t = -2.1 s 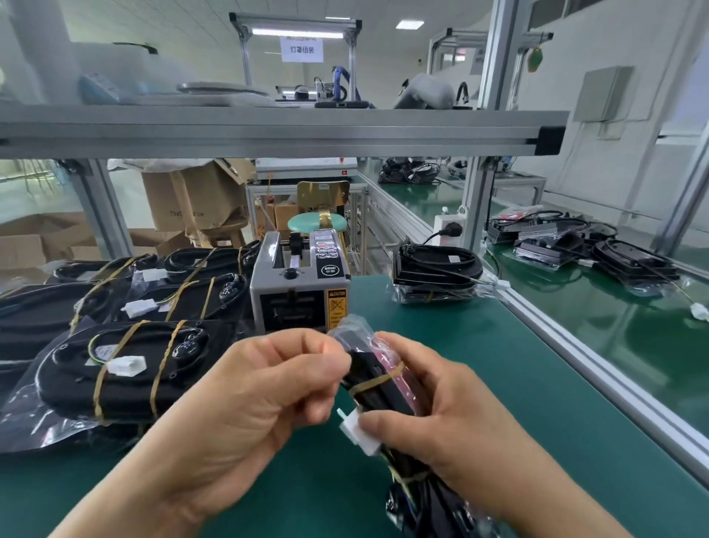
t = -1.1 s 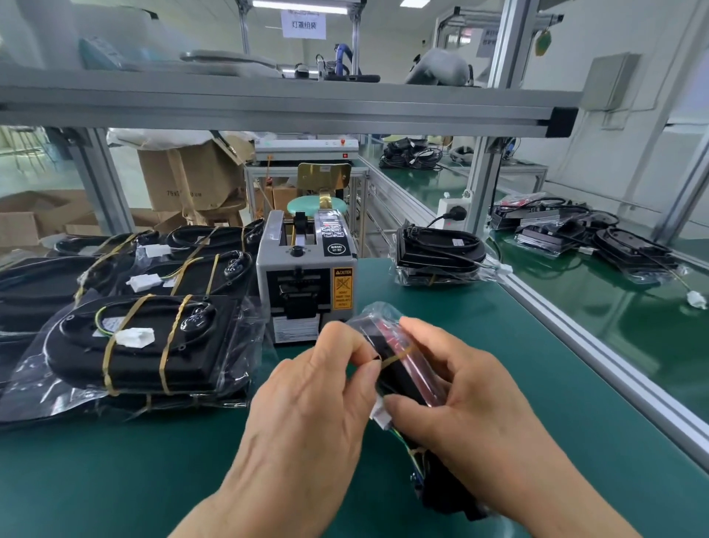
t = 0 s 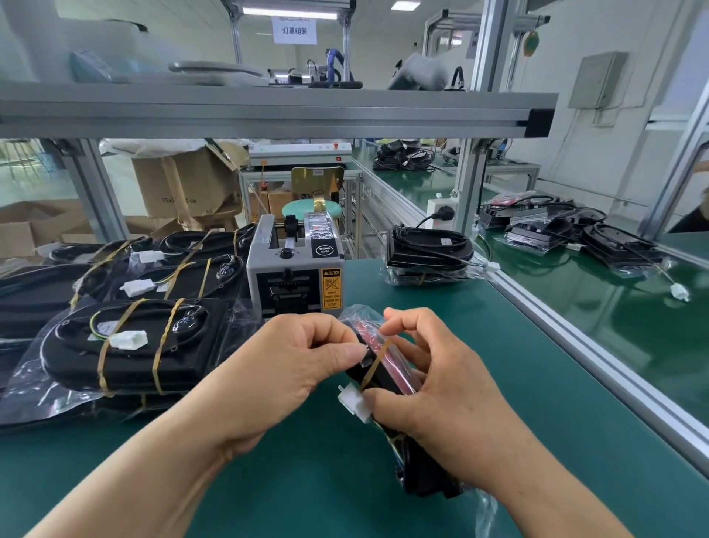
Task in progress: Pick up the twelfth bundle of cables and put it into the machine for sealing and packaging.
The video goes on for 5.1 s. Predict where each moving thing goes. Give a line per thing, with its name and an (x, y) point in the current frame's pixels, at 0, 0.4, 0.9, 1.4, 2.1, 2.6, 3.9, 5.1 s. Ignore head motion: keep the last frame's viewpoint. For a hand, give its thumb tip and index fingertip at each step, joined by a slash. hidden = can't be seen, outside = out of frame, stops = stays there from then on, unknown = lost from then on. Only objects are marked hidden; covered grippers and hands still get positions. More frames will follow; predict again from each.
black lamp unit with cable, plastic wrap and rubber bands: (397, 405) (397, 403) (396, 402) (396, 402) (395, 403) (396, 400) (378, 434) (158, 268)
left hand: (365, 345)/(364, 362) (361, 344)/(365, 357) (361, 343)/(367, 358) (361, 344)/(367, 363) (363, 347)/(359, 353) (374, 322)/(344, 315) (339, 436)/(342, 391) unknown
right hand: (348, 408)/(373, 338) (360, 408)/(379, 336) (362, 411)/(378, 333) (353, 407)/(379, 335) (350, 406)/(376, 336) (351, 406)/(379, 333) (319, 451)/(357, 320) (205, 227)/(203, 217)

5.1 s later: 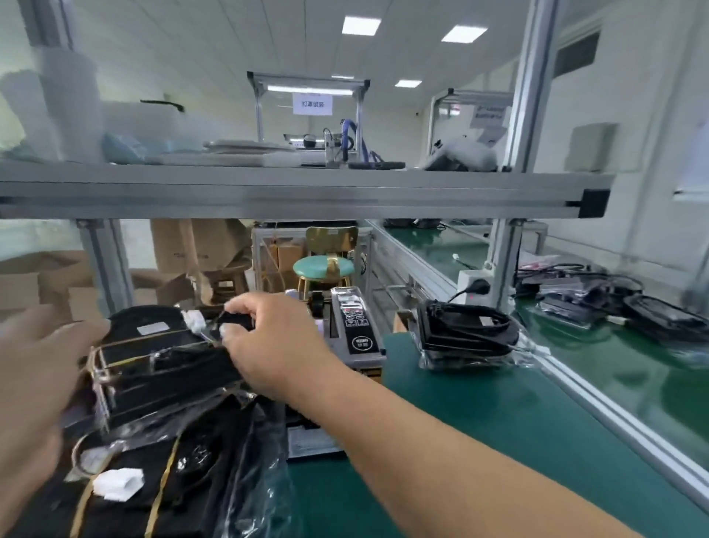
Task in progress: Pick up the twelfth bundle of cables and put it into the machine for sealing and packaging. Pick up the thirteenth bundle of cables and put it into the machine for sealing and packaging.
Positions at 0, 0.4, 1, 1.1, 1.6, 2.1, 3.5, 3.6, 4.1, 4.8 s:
black lamp unit with cable and loose plastic wrap: (468, 327) (468, 327) (470, 329) (477, 333) (525, 475) outside outside outside outside outside
right hand: (229, 324)/(226, 307) (453, 336)/(443, 336) (498, 347)/(497, 368) (501, 344)/(492, 370) (604, 476)/(546, 411) outside outside/(494, 517) outside/(492, 523) outside outside

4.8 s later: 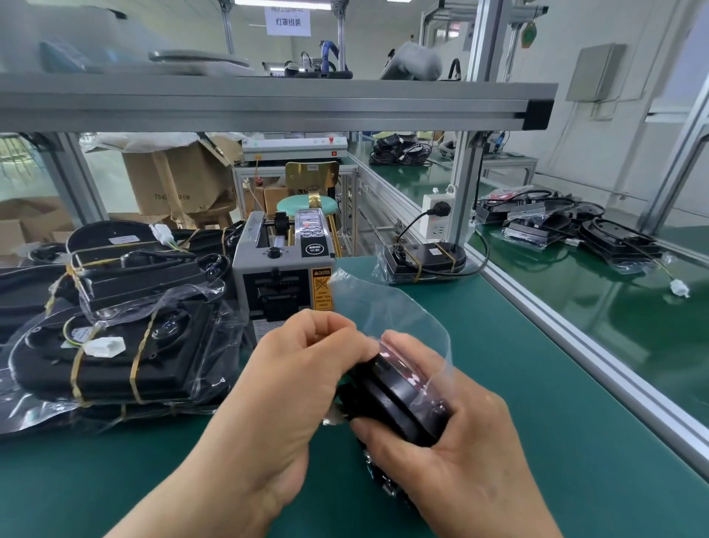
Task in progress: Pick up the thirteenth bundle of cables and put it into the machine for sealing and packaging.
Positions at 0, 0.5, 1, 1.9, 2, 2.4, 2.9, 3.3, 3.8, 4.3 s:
black lamp unit with cable and loose plastic wrap: (395, 410) (387, 412) (378, 392) (353, 386) (352, 385) (357, 376) (361, 379) (369, 376) (367, 380) (369, 381)
left hand: (393, 349)/(377, 330) (402, 401)/(370, 328) (358, 375)/(356, 317) (381, 478)/(361, 420) (377, 470)/(361, 422) (360, 449)/(368, 420) (276, 290)/(279, 297) (281, 285)/(279, 290) (388, 360)/(383, 368) (381, 354)/(379, 360)
right hand: (346, 449)/(351, 360) (347, 439)/(352, 367) (345, 447)/(366, 334) (418, 453)/(395, 393) (362, 452)/(392, 370) (352, 407)/(377, 355) (355, 423)/(382, 352) (370, 434)/(391, 349) (349, 424)/(383, 356) (354, 434)/(384, 359)

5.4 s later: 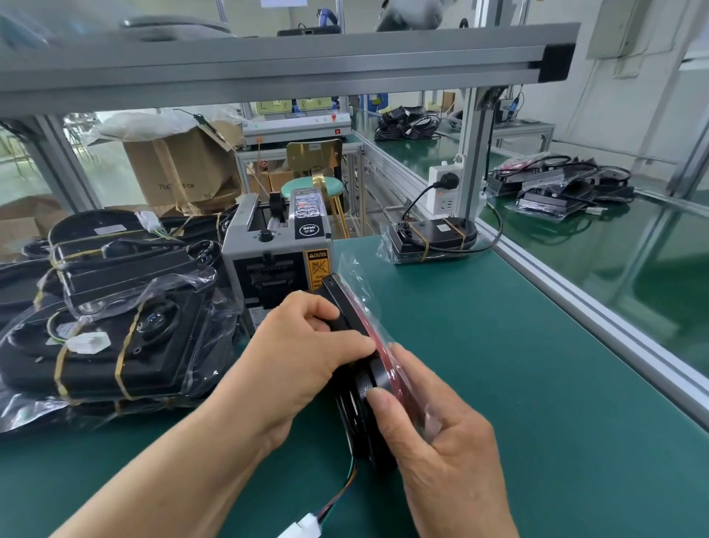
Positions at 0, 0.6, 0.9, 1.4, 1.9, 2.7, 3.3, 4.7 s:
black lamp unit with cable and loose plastic wrap: (366, 375) (360, 374) (382, 380) (372, 375) (364, 382) (353, 394) (355, 394) (345, 399)
left hand: (379, 339)/(346, 310) (392, 371)/(347, 325) (381, 363)/(365, 357) (266, 273)/(266, 282) (290, 273)/(278, 278) (325, 291)/(315, 301) (322, 288)/(311, 270) (310, 300)/(300, 295)
right hand: (371, 416)/(381, 347) (412, 370)/(390, 304) (334, 332)/(336, 309) (317, 321)/(348, 269) (317, 364)/(319, 289) (313, 374)/(304, 317) (314, 372)/(310, 324) (302, 388)/(296, 299)

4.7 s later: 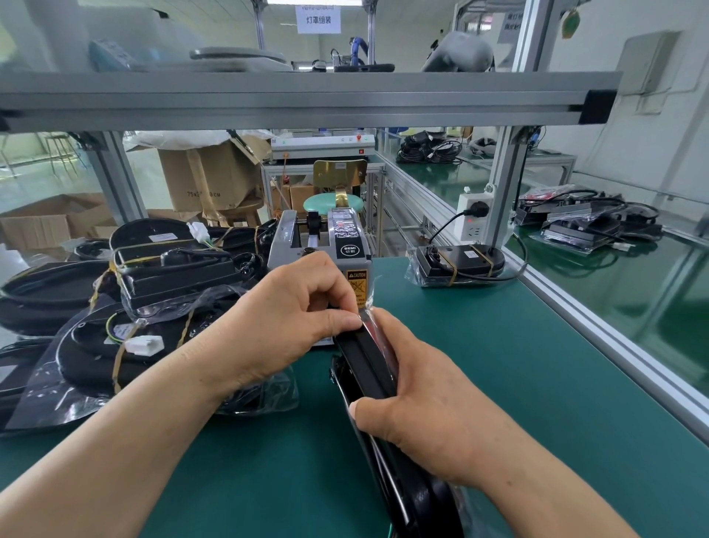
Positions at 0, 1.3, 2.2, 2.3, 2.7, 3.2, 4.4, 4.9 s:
black lamp unit with cable and loose plastic wrap: (393, 422) (394, 436) (394, 437) (394, 436) (395, 435) (394, 435) (425, 408) (419, 385)
left hand: (360, 321)/(354, 316) (355, 311)/(353, 330) (359, 307)/(352, 323) (359, 307)/(352, 324) (365, 306)/(354, 320) (357, 315)/(358, 291) (307, 285)/(319, 293) (312, 290)/(313, 291)
right hand: (352, 407)/(346, 319) (345, 406)/(351, 305) (346, 406)/(348, 310) (347, 406)/(346, 316) (351, 404)/(350, 342) (352, 405)/(345, 333) (385, 457)/(406, 398) (383, 510)/(417, 479)

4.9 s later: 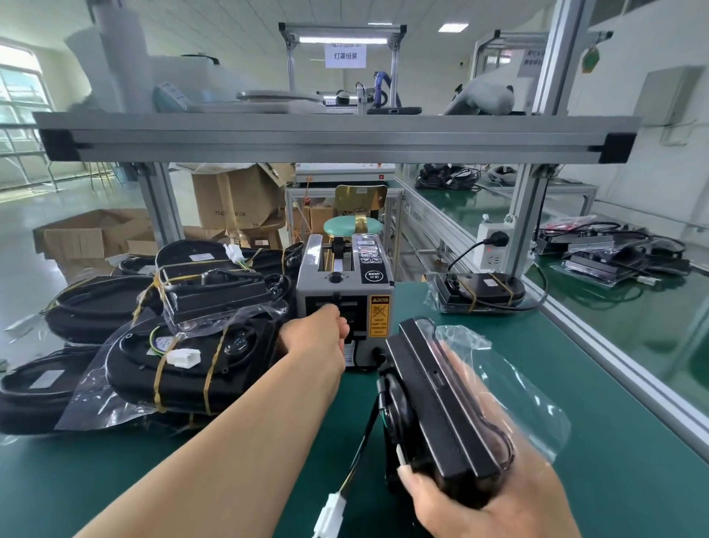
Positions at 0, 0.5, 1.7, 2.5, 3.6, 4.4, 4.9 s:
black lamp unit with cable and loose plastic wrap: (441, 410) (454, 437) (433, 439) (431, 438) (420, 465) (447, 439) hidden
left hand: (336, 312)/(337, 314) (475, 408)/(438, 410) (429, 405)/(412, 417) (463, 427)/(416, 407) (435, 480)/(417, 388) (422, 465)/(445, 427) (338, 312)/(340, 321)
right hand: (404, 534)/(439, 502) (409, 500)/(437, 374) (379, 510)/(408, 423) (397, 505)/(422, 377) (416, 481)/(426, 390) unknown

